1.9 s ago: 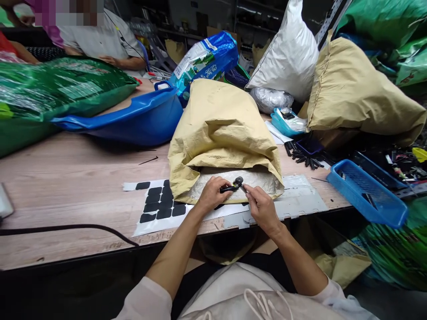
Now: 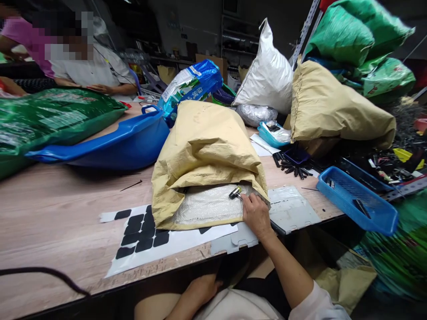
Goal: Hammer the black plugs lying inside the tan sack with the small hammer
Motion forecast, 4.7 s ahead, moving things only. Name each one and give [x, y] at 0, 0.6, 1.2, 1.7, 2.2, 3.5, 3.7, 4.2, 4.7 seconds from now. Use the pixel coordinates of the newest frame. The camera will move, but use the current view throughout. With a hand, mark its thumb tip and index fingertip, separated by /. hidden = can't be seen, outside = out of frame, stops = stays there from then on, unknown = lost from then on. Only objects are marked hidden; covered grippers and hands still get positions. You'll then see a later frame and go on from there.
small hammer: [240, 197] [241, 196] [242, 196] [228, 204] [230, 208] [242, 197] stops
left hand: [225, 287]/[230, 266] [192, 185]/[190, 187] [218, 209]/[216, 205] [220, 210]/[220, 206] [219, 209]/[220, 206] [228, 285]/[236, 277] [213, 197]/[215, 203] [215, 176]/[216, 174] [216, 203]/[218, 203]
right hand: [246, 202]/[242, 195] [245, 201]/[242, 195] [247, 200]/[242, 193] [233, 212]/[226, 202] [236, 212]/[230, 205] [246, 202]/[242, 195] stops

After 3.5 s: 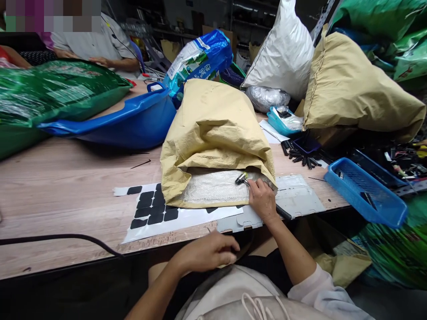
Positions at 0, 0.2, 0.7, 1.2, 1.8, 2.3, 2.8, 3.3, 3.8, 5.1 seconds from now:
small hammer: [247, 183] [247, 183] [246, 184] [246, 184] [239, 188] [232, 192] [243, 182] stops
left hand: [232, 259]/[239, 254] [219, 181]/[221, 186] [221, 161]/[222, 159] [222, 187]/[223, 187] [223, 194]/[223, 190] [224, 193]/[223, 191] [220, 195]/[221, 190] [223, 193]/[222, 190] [223, 192]/[222, 191] [235, 208]/[234, 214]
right hand: [251, 187]/[248, 181] [251, 187]/[248, 181] [250, 188]/[247, 181] [250, 188]/[247, 181] [244, 193]/[238, 184] [236, 196]/[228, 187] [249, 187]/[243, 180] [250, 187]/[246, 180] stops

